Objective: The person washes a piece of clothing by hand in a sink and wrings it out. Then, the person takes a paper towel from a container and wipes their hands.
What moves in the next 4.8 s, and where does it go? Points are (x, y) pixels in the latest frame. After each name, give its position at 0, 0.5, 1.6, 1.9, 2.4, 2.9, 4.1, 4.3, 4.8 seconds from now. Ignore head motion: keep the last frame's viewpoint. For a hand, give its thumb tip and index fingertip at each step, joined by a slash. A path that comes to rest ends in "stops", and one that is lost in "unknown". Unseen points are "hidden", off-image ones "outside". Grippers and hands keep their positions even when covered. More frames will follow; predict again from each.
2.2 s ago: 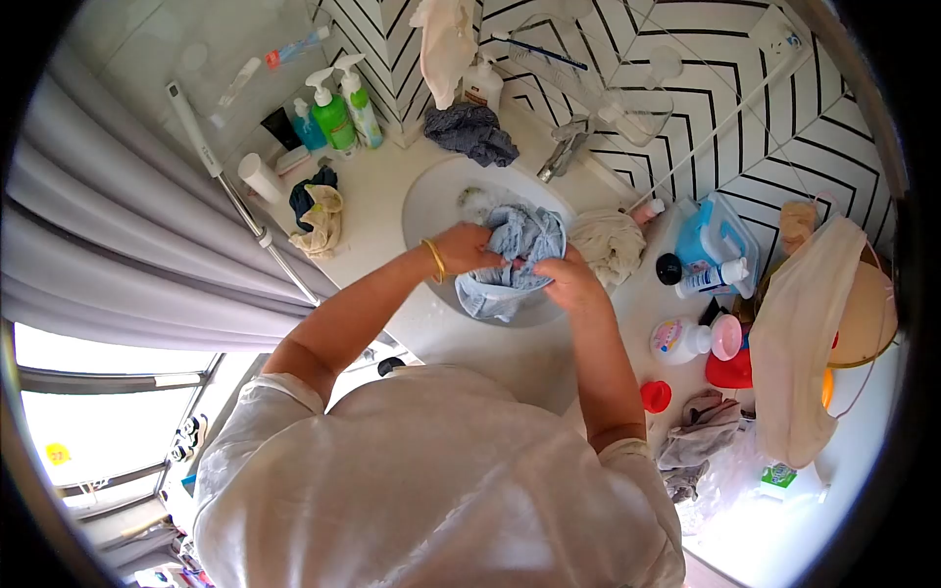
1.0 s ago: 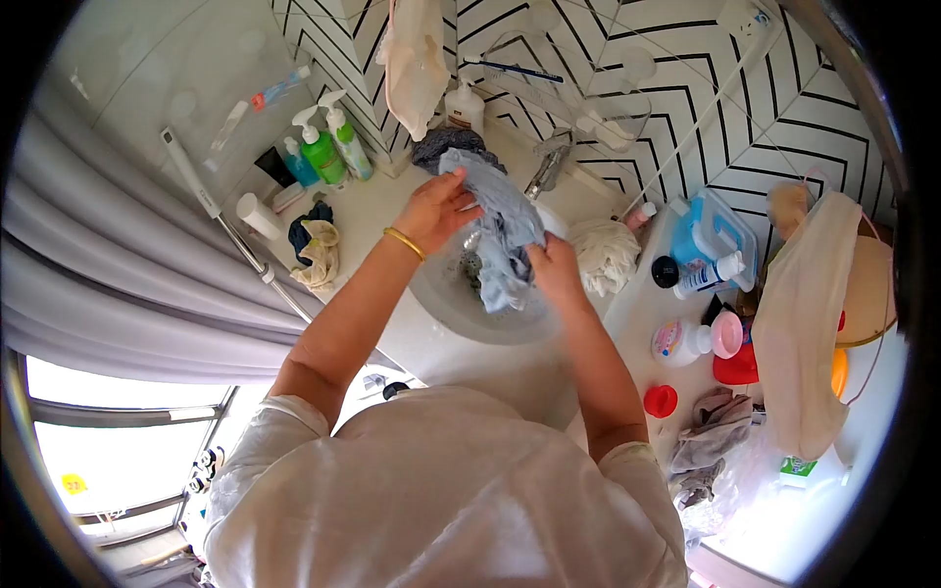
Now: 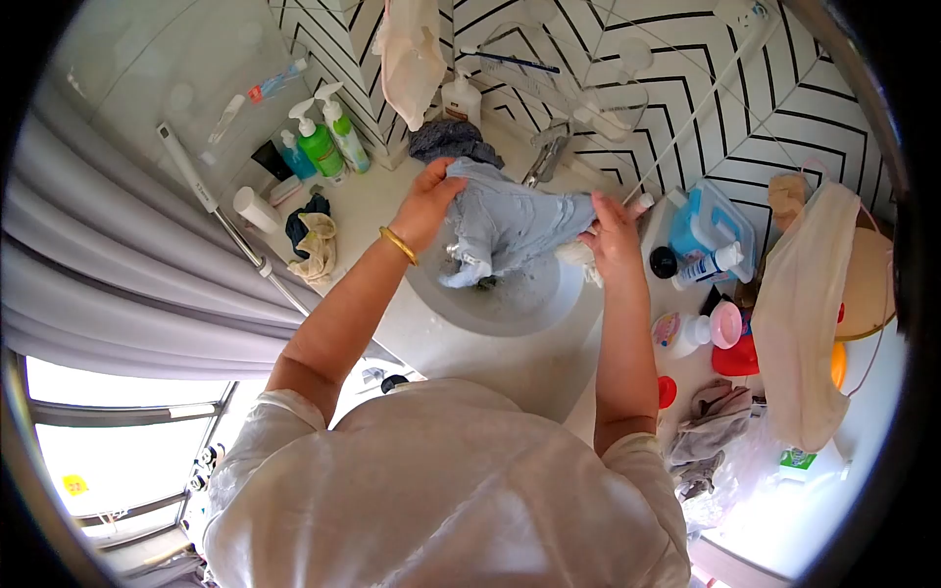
light blue garment with pearl trim: (507, 223) (534, 218) (524, 230) (521, 230) (527, 229) (527, 233) (482, 239) (495, 237) (505, 246)
left hand: (462, 180)/(469, 169) (472, 186)/(472, 172) (471, 182)/(497, 178) (507, 180)/(542, 163) (458, 162)/(474, 139) (524, 259)/(524, 237) (401, 186)/(429, 178) (412, 205)/(429, 199) (412, 221)/(416, 211)
right hand: (597, 188)/(590, 205) (607, 186)/(593, 161) (607, 200)/(606, 195) (556, 235)/(544, 240) (559, 226)/(558, 217) (544, 175)/(534, 171) (574, 221)/(560, 223) (589, 200)/(600, 205) (613, 182)/(627, 182)

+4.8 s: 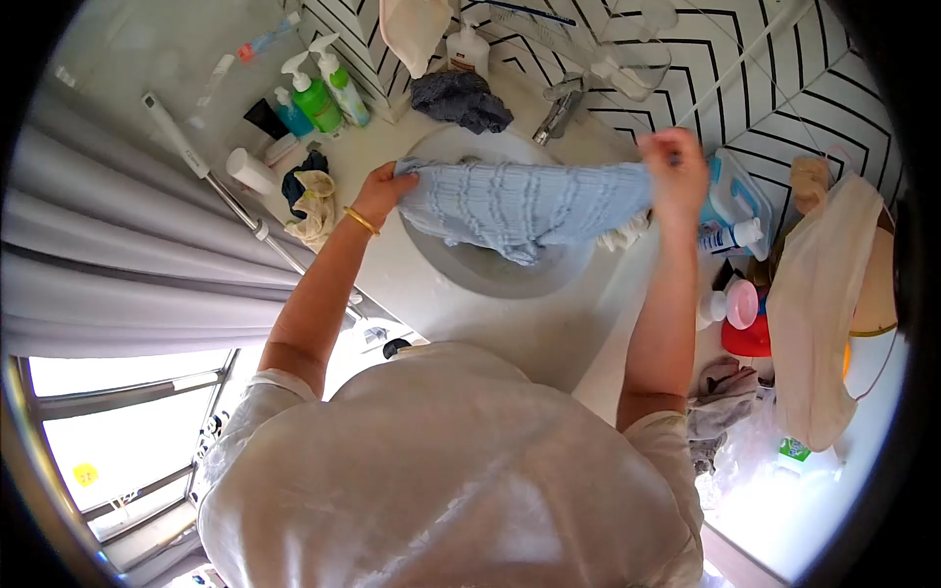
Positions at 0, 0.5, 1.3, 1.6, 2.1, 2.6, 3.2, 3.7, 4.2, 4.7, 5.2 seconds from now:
light blue garment with pearl trim: (518, 204) (507, 204) (505, 227) (498, 224) (518, 203) (509, 209) (494, 197) (483, 197) (497, 201) (530, 216) (479, 214)
left hand: (415, 176)/(419, 166) (417, 177)/(419, 175) (470, 244)/(484, 237) (470, 246)/(480, 237) (479, 225)/(485, 195) (468, 186)/(475, 176) (468, 133)/(477, 141) (481, 108)/(487, 128) (487, 93)/(499, 114) (496, 233)/(514, 173) (466, 168)/(492, 174)
right hand: (637, 142)/(653, 143) (606, 149)/(615, 147) (495, 234)/(481, 213) (511, 212)/(509, 208) (549, 184)/(549, 175) (569, 194)/(576, 182) (561, 190)/(561, 173) (542, 223)/(538, 180) (587, 187)/(591, 191) (586, 123)/(581, 129) (548, 164)/(548, 161)

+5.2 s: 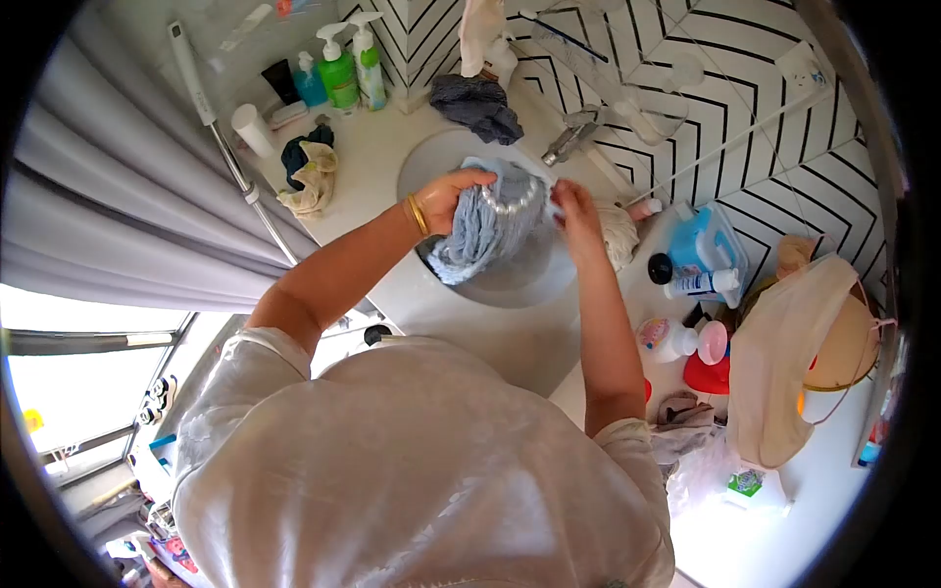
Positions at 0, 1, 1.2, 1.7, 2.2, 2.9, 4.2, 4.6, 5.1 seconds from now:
light blue garment with pearl trim: (488, 220) (445, 221) (477, 236) (498, 302) (498, 319) (496, 334) (489, 333) (475, 333) (498, 334)
red bottle cap: (647, 390) (647, 390) (647, 390) (647, 390) (647, 390) (634, 392) (534, 358) (505, 341) (619, 375)
left hand: (491, 175)/(513, 185) (368, 170)/(429, 177) (493, 259)/(508, 223) (465, 273)/(486, 279) (482, 295)/(495, 318) (461, 326)/(479, 339) (467, 341)/(478, 342) stops
right hand: (560, 187)/(557, 183) (530, 192)/(533, 197) (542, 216)/(544, 218) (558, 308)/(569, 299) (516, 337)/(524, 325) (623, 391)/(656, 392) (527, 366)/(551, 340) (502, 350)/(519, 322) (606, 376)/(635, 367)

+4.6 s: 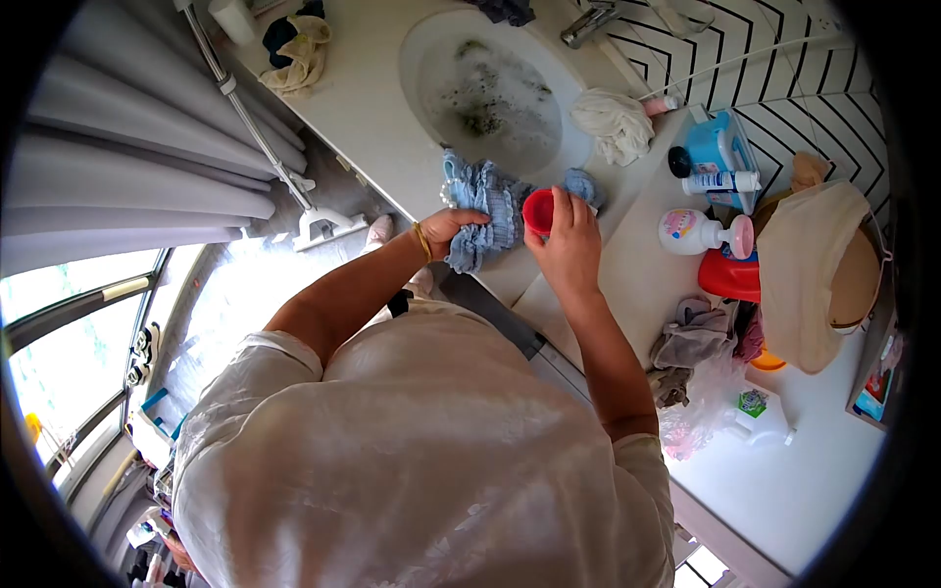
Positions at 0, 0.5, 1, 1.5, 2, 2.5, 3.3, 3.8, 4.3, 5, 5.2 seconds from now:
light blue garment with pearl trim: (497, 209) (519, 212) (520, 211) (521, 211) (524, 213) (528, 215) (521, 212) (503, 203) (506, 192) (480, 128) (529, 140)
red bottle cap: (540, 212) (655, 260) (685, 281) (687, 273) stops
left hand: (489, 218)/(501, 220) (487, 220)/(497, 222) (487, 222)/(500, 222) (491, 222)/(502, 224) (496, 221)/(508, 221) (497, 223)/(507, 223) (486, 221)/(498, 226) (488, 188)/(503, 187) (513, 167)/(512, 171) (544, 114)/(523, 115) (541, 113)/(533, 116)
right hand: (536, 223)/(559, 187) (643, 259)/(670, 252) (680, 278)/(695, 279) (729, 308)/(722, 299) (761, 333)/(762, 324) (700, 307)/(707, 305) (687, 296)/(700, 283) (512, 171)/(510, 178) (516, 129)/(525, 144) (539, 99)/(540, 94) (565, 83)/(562, 77)

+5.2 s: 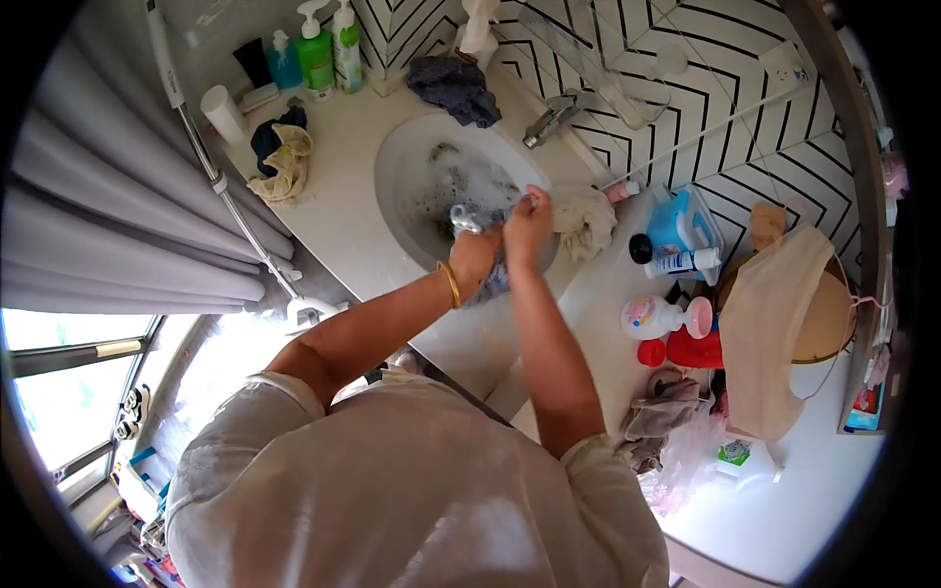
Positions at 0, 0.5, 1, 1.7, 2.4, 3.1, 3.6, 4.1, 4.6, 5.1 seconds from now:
light blue garment with pearl trim: (490, 257) (456, 222) (451, 247) (495, 263) (464, 236) (533, 271) (530, 291) (517, 316) (488, 329) (516, 320)
left hand: (501, 231)/(495, 231) (500, 235)/(492, 226) (507, 227)/(507, 219) (512, 219)/(517, 224) (514, 216)/(521, 226) (523, 212)/(552, 234) (534, 246)/(557, 263) (519, 302)/(534, 298) (529, 273)/(529, 285) (542, 283)/(541, 285)
right hand: (521, 203)/(519, 194) (501, 214)/(501, 204) (502, 216)/(504, 203) (528, 211)/(535, 196) (508, 230)/(518, 208) (616, 246)/(597, 223) (565, 286)/(561, 273) (563, 299)/(550, 301) (532, 300)/(524, 310) (559, 278)/(547, 294)

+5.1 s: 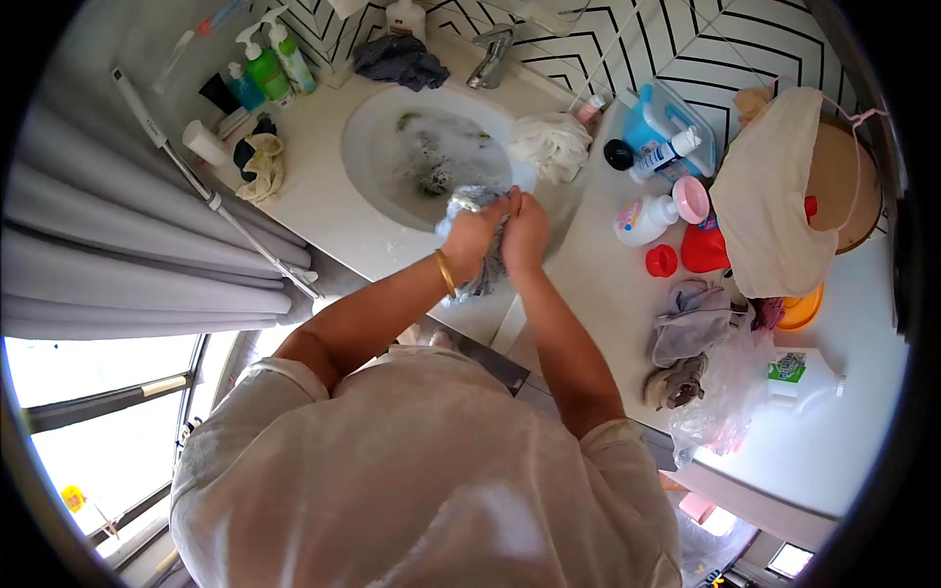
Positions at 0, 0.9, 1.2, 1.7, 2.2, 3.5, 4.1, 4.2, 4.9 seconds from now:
light blue garment with pearl trim: (482, 243) (457, 255) (452, 239) (485, 241) (486, 241) (478, 226) (516, 199) (517, 189) (473, 213)
left hand: (498, 199)/(504, 205) (488, 179)/(506, 187) (491, 175)/(511, 184) (500, 186)/(514, 204) (490, 185)/(500, 208) (531, 160)/(534, 196) (454, 186)/(463, 165) (450, 149)/(464, 137) (493, 131)/(499, 132)
right hand: (509, 187)/(506, 209) (488, 193)/(489, 208) (474, 196)/(478, 217) (511, 187)/(509, 205) (512, 182)/(508, 200) (548, 172)/(495, 175) (602, 168)/(578, 148) (611, 163)/(585, 145) (524, 180)/(522, 156)

